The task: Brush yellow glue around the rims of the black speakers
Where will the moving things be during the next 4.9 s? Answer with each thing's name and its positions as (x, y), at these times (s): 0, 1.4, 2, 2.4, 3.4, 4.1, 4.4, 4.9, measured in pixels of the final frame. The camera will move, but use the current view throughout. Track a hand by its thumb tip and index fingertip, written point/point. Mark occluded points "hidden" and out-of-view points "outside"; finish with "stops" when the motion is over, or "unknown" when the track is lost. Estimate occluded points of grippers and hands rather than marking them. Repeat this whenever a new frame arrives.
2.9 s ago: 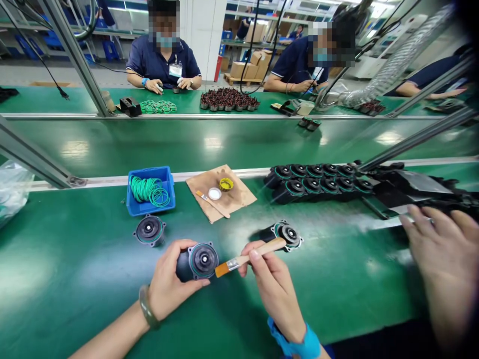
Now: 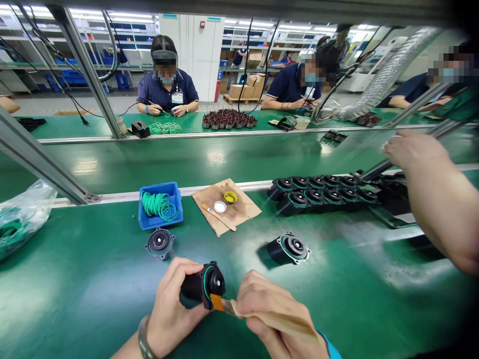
wooden brush with orange bristles: (258, 315) (253, 294) (317, 329) (402, 347) (363, 346) (428, 344) (426, 326) (378, 278)
black round speaker with green ring: (204, 284) (205, 291) (210, 290) (213, 284) (215, 286) (232, 266) (261, 250) (266, 250)
left hand: (209, 296)/(204, 273) (215, 306)/(205, 274) (216, 316)/(208, 269) (217, 312)/(202, 248) (219, 303)/(201, 258) (239, 282)/(230, 251) (270, 268)/(254, 240) (268, 268)/(255, 237)
right hand: (255, 325)/(239, 321) (247, 294)/(237, 297) (304, 333)/(278, 327) (410, 350)/(371, 338) outside/(378, 351) (424, 345)/(413, 332) (421, 320)/(408, 310) (356, 275)/(350, 270)

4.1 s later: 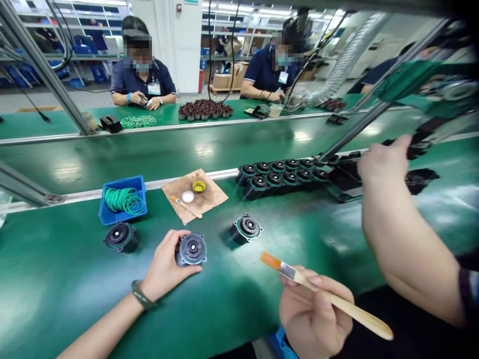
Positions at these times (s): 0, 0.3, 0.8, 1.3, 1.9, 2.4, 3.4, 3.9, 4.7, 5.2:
wooden brush with orange bristles: (322, 291) (331, 278) (305, 245) (289, 226) (293, 225) (209, 179) (217, 184) (205, 228) (206, 223) (215, 250)
black round speaker with green ring: (191, 250) (220, 234) (223, 233) (238, 222) (260, 207) stops
black round speaker with green ring: (121, 238) (121, 238) (121, 238) (121, 238) (121, 238) (161, 240) (171, 243) (169, 243) (176, 251) (185, 262)
black round speaker with green ring: (245, 229) (245, 229) (245, 229) (262, 219) (282, 201) hidden hidden hidden hidden hidden
left hand: (199, 264)/(191, 237) (228, 248)/(215, 225) (226, 248)/(215, 222) (242, 236)/(232, 217) (198, 249)/(198, 221) (163, 249)/(155, 223) (177, 252)/(167, 231) (177, 253)/(167, 231) (178, 266)/(171, 237) (190, 270)/(187, 249)
right hand: (320, 293)/(313, 284) (328, 274)/(320, 267) (289, 245)/(285, 241) (265, 230)/(276, 226) (273, 236)/(273, 224) (279, 190)/(265, 186) (221, 177)/(210, 183) (201, 219)/(196, 238) (199, 220)/(199, 242) unknown

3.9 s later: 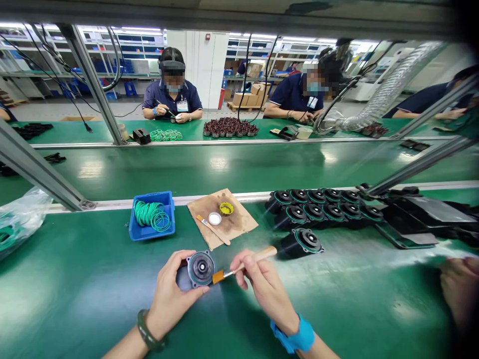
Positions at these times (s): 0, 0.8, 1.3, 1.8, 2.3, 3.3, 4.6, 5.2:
wooden brush with orange bristles: (245, 264) (249, 259) (269, 302) outside outside outside hidden (218, 251)
black round speaker with green ring: (198, 270) (207, 283) (221, 302) (220, 314) (217, 308) (206, 301) (280, 244) (280, 244)
left hand: (206, 284)/(196, 256) (206, 300)/(204, 267) (224, 312)/(224, 287) (217, 316)/(219, 304) (210, 316)/(215, 300) (214, 330)/(203, 279) (257, 271)/(236, 228) (174, 265)/(172, 240)
right hand: (244, 255)/(231, 272) (243, 256)/(239, 280) unknown

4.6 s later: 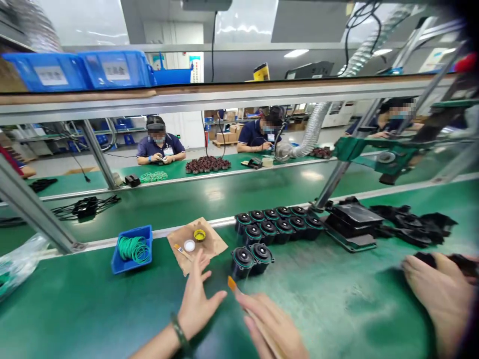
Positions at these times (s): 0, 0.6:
left hand: (220, 288)/(201, 250) (149, 289)/(148, 266)

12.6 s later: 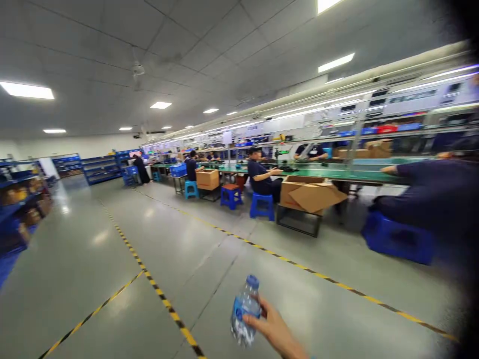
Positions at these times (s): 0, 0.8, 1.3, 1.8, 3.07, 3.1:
small plastic water bottle with blue cap: (246, 312) (228, 186) (227, 173) (227, 167) (240, 162) (240, 162)
right hand: (241, 318)/(241, 302) (227, 186)/(230, 185) unknown

